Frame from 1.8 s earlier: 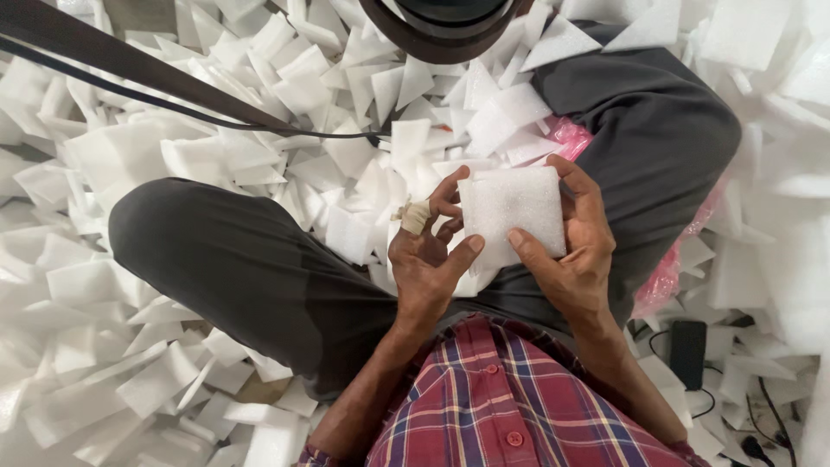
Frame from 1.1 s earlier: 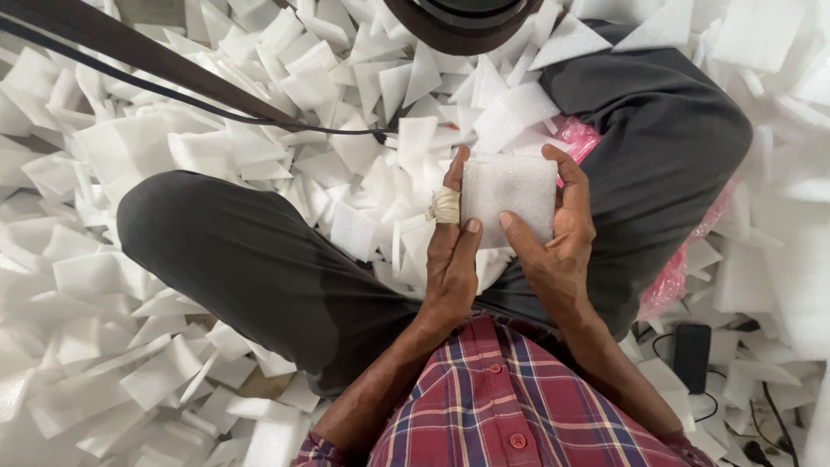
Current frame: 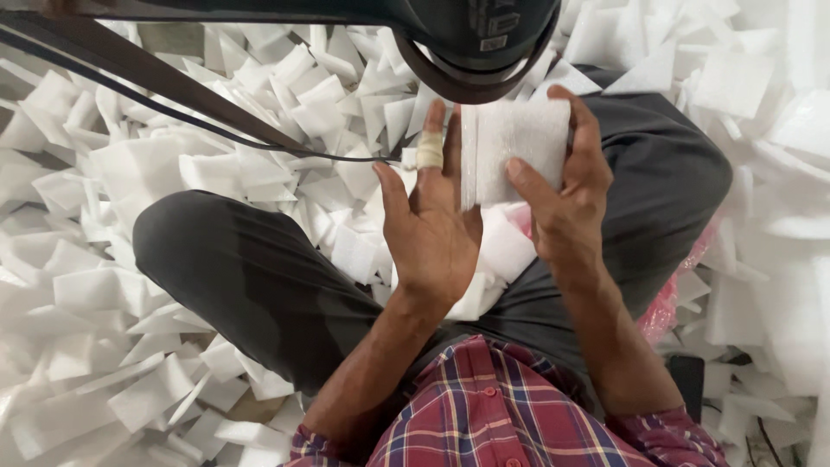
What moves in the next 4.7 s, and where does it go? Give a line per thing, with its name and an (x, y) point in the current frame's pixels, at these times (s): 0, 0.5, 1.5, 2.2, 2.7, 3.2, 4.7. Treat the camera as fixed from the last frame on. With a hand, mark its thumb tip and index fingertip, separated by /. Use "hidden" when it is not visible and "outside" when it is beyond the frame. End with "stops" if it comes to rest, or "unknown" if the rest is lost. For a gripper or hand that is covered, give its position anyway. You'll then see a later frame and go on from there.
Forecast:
white foam corner piece: (515, 152) (481, 129) (514, 221) (497, 221) (508, 231) (509, 224) (489, 216)
left hand: (374, 169)/(447, 114) (394, 130)/(404, 97) (417, 243)/(464, 183) (462, 238)/(446, 180) (482, 245)/(469, 188) (461, 238)/(471, 194) (502, 250)/(453, 182)
right hand: (511, 163)/(552, 89) (472, 127)/(503, 69) (516, 246)/(538, 178) (512, 287)/(515, 252) (522, 237)/(540, 193) (518, 222)/(534, 185) (495, 205)/(493, 181)

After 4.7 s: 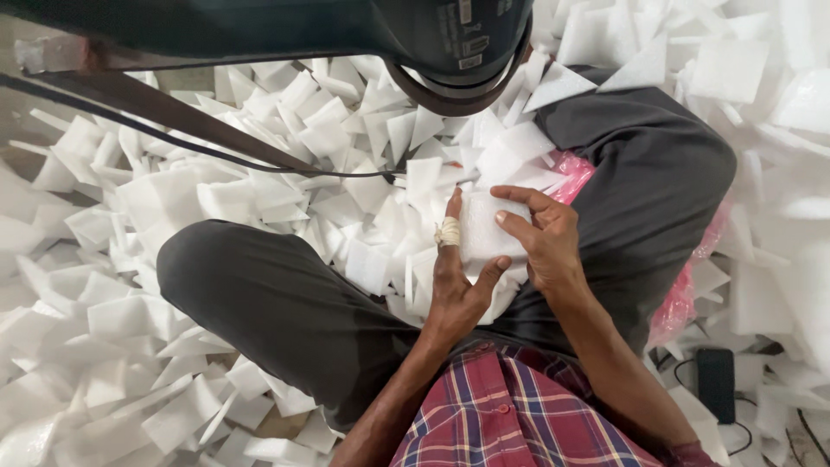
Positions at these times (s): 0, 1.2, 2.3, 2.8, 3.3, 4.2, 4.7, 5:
white foam corner piece: (493, 226) (445, 138) (532, 247) hidden hidden hidden hidden hidden
white foam triangle: (559, 86) (559, 86) (559, 86) (559, 86) (559, 86) (545, 142) (523, 120) hidden
left hand: (508, 257)/(455, 194) (371, 164)/(430, 141) (471, 232)/(489, 231) (441, 246)/(435, 258) (452, 242)/(442, 247) (472, 233)/(478, 216) (461, 221)/(465, 211) (468, 213)/(470, 198)
right hand: (498, 214)/(494, 191) (499, 126)/(504, 101) (561, 221)/(559, 196) (524, 55)/(540, 26) (469, 173)/(482, 154) (538, 144)/(535, 151) (487, 191)/(478, 199) (514, 168)/(489, 181)

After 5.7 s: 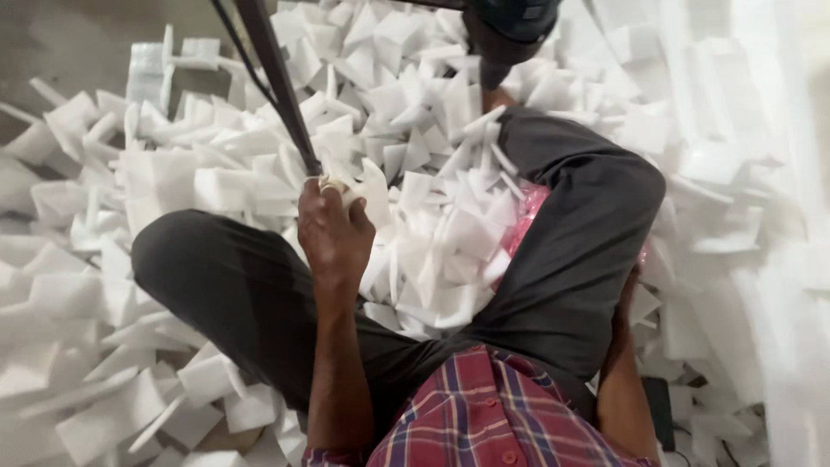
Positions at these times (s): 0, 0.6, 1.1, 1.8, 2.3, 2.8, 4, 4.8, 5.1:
folded white foam piece: hidden hidden hidden (474, 256) (491, 219) (503, 200) (479, 192) (455, 196) (454, 197)
dark green heat gun on metal stand: (511, 23) (511, 23) (511, 23) (511, 23) (511, 23) (511, 23) (511, 23) outside outside
pink plastic wrap: hidden hidden (628, 248) (629, 299) stops
left hand: (358, 208)/(343, 202) (375, 192)/(354, 184) (419, 237)/(404, 225) (449, 246)/(450, 233) (416, 206)/(408, 179) (448, 221)/(432, 188) (222, 187)/(184, 147) outside (211, 10)/outside
right hand: (645, 246)/(643, 243) (605, 291)/(599, 288) (615, 251)/(605, 245) (626, 229)/(635, 219) (499, 222)/(497, 213) (505, 211)/(510, 207) (480, 193)/(485, 190) (455, 187)/(460, 183) (455, 188)/(461, 185)

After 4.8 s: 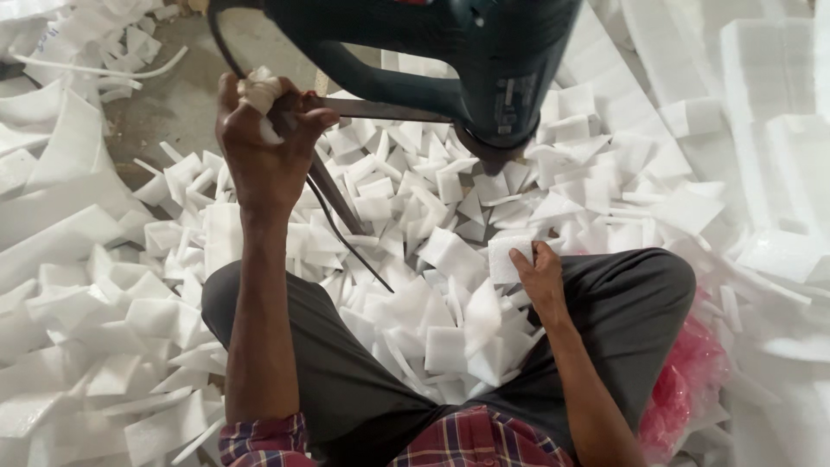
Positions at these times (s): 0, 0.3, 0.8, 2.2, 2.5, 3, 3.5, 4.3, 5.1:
folded white foam piece: (514, 258) (513, 259) (513, 265) (514, 317) (531, 314) (538, 309) (538, 308) (535, 285) (527, 174)
dark green heat gun on metal stand: (499, 54) (501, 52) (523, 120) stops
left hand: (340, 111)/(304, 96) (351, 119)/(306, 105) (331, 146)/(285, 121) (476, 293)/(480, 277) (498, 304)/(499, 273) (505, 314)/(503, 282) (514, 318)/(501, 278) (493, 287)/(498, 259) (456, 171)/(486, 161)
right hand: (514, 250)/(520, 247) (514, 251)/(520, 249) (515, 256)/(521, 255) (526, 332)/(544, 292) (534, 327)/(559, 291) (546, 320)/(568, 291) (543, 319)/(563, 289) (537, 293)/(555, 264) (530, 172)/(554, 145)

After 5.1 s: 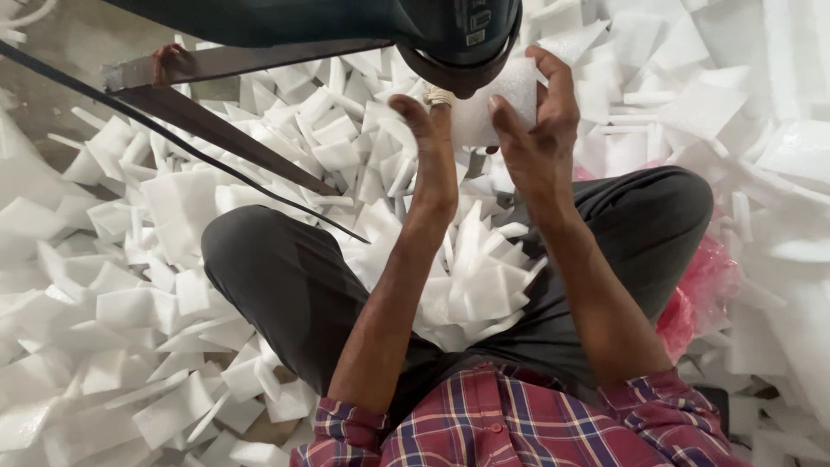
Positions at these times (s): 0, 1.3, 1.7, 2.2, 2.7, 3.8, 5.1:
folded white foam piece: (493, 106) (531, 249) (539, 236) (523, 235) (515, 204) (529, 220) (469, 223)
left hand: (398, 117)/(442, 87) (466, 267)/(488, 201) (446, 249)/(476, 194) (492, 259)/(478, 195) (468, 211)/(460, 168) (491, 224)/(491, 204) (438, 219)/(441, 203)
right hand: (495, 105)/(525, 61) (537, 258)/(553, 214) (539, 274)/(573, 223) (538, 262)/(568, 209) (528, 203)/(548, 162) (536, 214)/(554, 173) (507, 259)/(492, 248)

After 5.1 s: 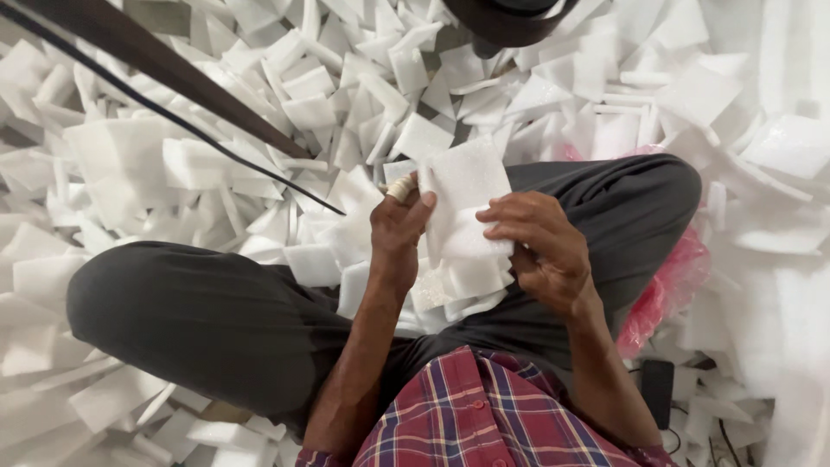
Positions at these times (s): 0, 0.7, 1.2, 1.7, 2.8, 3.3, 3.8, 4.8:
folded white foam piece: (467, 204) (507, 230) (508, 178) (506, 145) (517, 139) (574, 200) (600, 226) (574, 172)
left hand: (433, 197)/(435, 179) (472, 202)/(465, 193) (465, 146)/(462, 147) (457, 105)/(455, 101) (471, 161)/(467, 142) (520, 209)/(526, 200) (527, 228)/(547, 211) (504, 203)/(509, 173)
right hand: (504, 245)/(493, 233) (518, 212)/(527, 198) (523, 156)/(531, 138) (508, 117)/(517, 96) (528, 168)/(512, 158) (572, 224)/(573, 213) (602, 245)/(611, 229) (605, 171)/(616, 151)

